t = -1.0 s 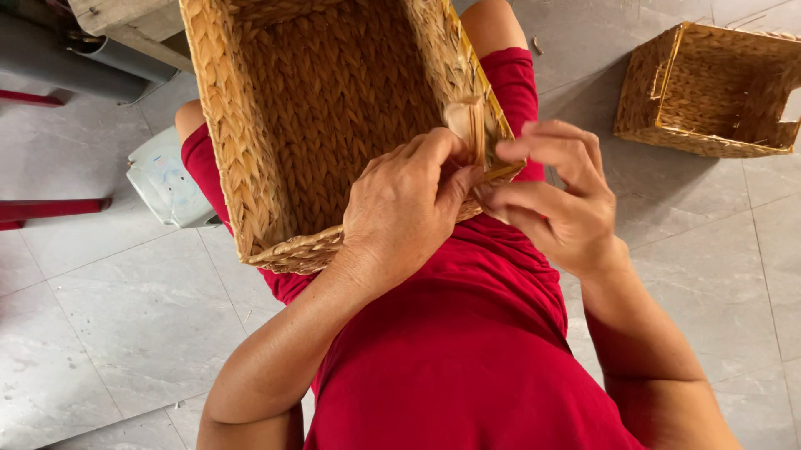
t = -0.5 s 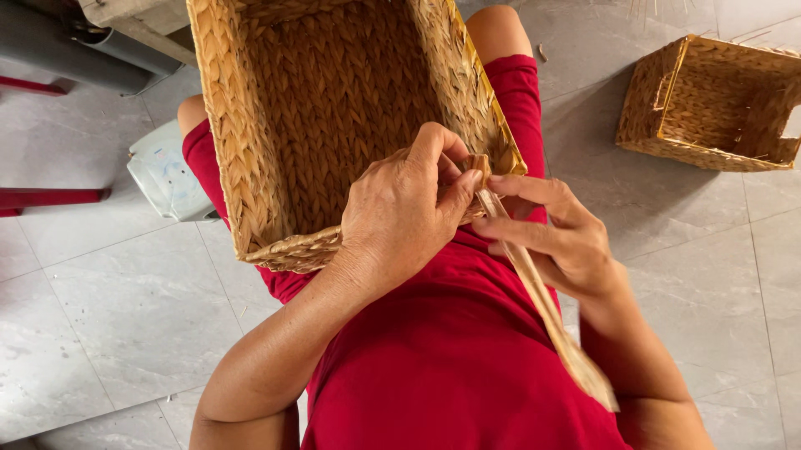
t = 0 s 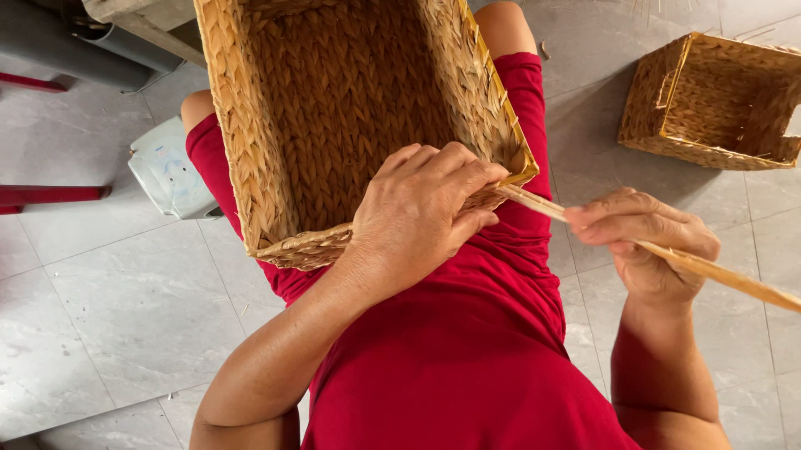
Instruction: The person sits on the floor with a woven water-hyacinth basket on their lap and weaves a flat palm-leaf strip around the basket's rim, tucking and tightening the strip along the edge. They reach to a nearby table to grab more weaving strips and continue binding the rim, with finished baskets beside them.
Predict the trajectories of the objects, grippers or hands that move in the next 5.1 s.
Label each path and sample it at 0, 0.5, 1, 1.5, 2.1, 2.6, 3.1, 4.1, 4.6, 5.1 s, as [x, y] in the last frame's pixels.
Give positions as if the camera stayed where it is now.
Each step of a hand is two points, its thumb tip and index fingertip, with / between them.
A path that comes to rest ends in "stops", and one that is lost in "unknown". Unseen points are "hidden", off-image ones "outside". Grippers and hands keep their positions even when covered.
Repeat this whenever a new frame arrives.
flat tan weaving strip: [651, 247] [492, 75] [530, 89] [484, 96] [472, 113] [478, 119] [590, 232] [563, 150] [544, 83] [502, 118]
left hand: [492, 217]/[495, 172] [488, 175]/[475, 171] [502, 190]/[477, 176] [503, 192]/[469, 180] [494, 190]/[464, 168] [485, 177]/[470, 177] [476, 167]/[463, 172] [481, 188]/[490, 174] [509, 188]/[488, 173] [496, 197]/[480, 177]
right hand: [618, 241]/[589, 227] outside/[498, 7] [550, 52]/[530, 70] [489, 74]/[469, 91] [487, 90]/[476, 91] [523, 196]/[520, 177] [631, 262]/[680, 231] [596, 114]/[600, 124] [583, 10]/[556, 20] [511, 93]/[485, 80]

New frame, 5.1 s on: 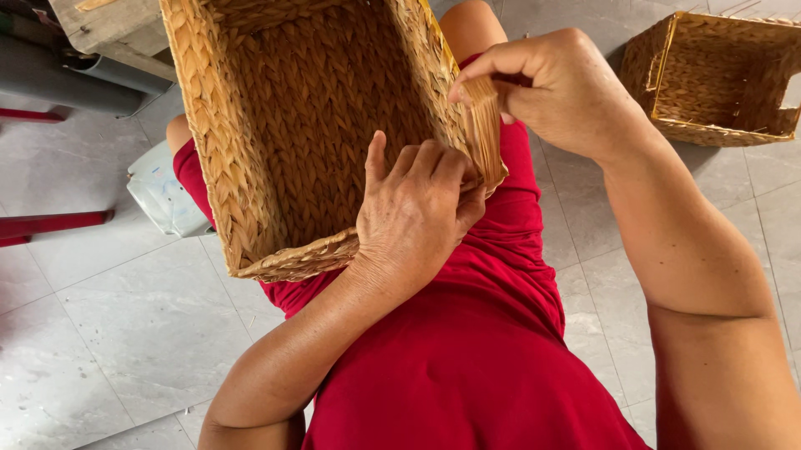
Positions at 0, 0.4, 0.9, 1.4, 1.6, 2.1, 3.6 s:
flat tan weaving strip: [482, 115] [475, 126] [507, 193] [584, 216] [645, 173] [567, 70] [494, 134]
left hand: [481, 195]/[463, 176] [496, 189]/[465, 169] [480, 165]/[455, 164] [479, 167]/[455, 164] [491, 182]/[479, 168] [495, 185]/[478, 173] [511, 194]/[479, 165]
right hand: [488, 89]/[461, 79] [495, 122]/[466, 85] [530, 202]/[541, 200] [540, 204]/[536, 208] [624, 177]/[605, 192] [616, 41]/[605, 39] [513, 118]/[472, 95]

